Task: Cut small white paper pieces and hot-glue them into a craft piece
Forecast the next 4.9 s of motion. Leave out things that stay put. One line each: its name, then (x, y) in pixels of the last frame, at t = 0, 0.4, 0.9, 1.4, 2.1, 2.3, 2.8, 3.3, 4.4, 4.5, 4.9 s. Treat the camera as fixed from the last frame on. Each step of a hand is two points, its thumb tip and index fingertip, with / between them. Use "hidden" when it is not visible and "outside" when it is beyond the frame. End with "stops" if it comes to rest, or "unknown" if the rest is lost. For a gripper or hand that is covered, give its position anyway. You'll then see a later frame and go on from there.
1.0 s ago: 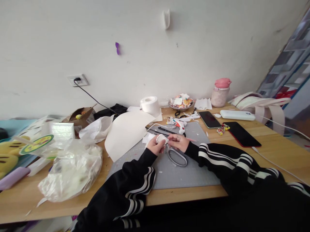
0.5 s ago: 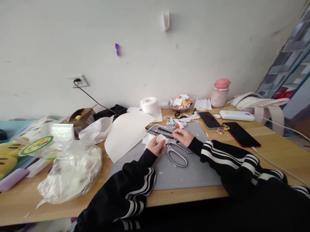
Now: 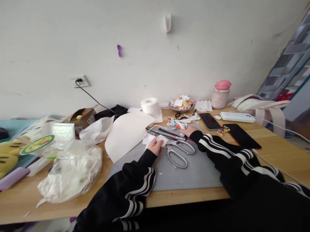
small white paper craft piece: (162, 140) (157, 139) stops
white hot glue gun with orange trigger: (182, 126) (189, 122) (176, 125) (175, 125) (174, 126) stops
left hand: (164, 139)/(162, 140) (160, 136)/(156, 138) (157, 136)/(154, 137) stops
right hand: (178, 130)/(184, 133) (184, 125)/(184, 122) (175, 133)/(179, 126) (176, 133)/(177, 126) stops

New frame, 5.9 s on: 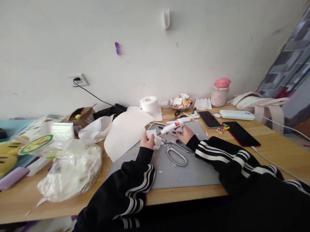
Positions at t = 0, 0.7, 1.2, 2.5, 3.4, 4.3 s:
small white paper craft piece: (154, 137) (153, 137) (156, 137) (162, 140) stops
white hot glue gun with orange trigger: (172, 126) (172, 126) (185, 122) (181, 124) stops
left hand: (155, 134)/(152, 135) (154, 134)/(152, 135) (158, 136)/(156, 136) (165, 140)/(163, 142) stops
right hand: (177, 132)/(175, 126) (177, 132)/(175, 126) (176, 126)/(181, 125) (167, 140)/(168, 140) stops

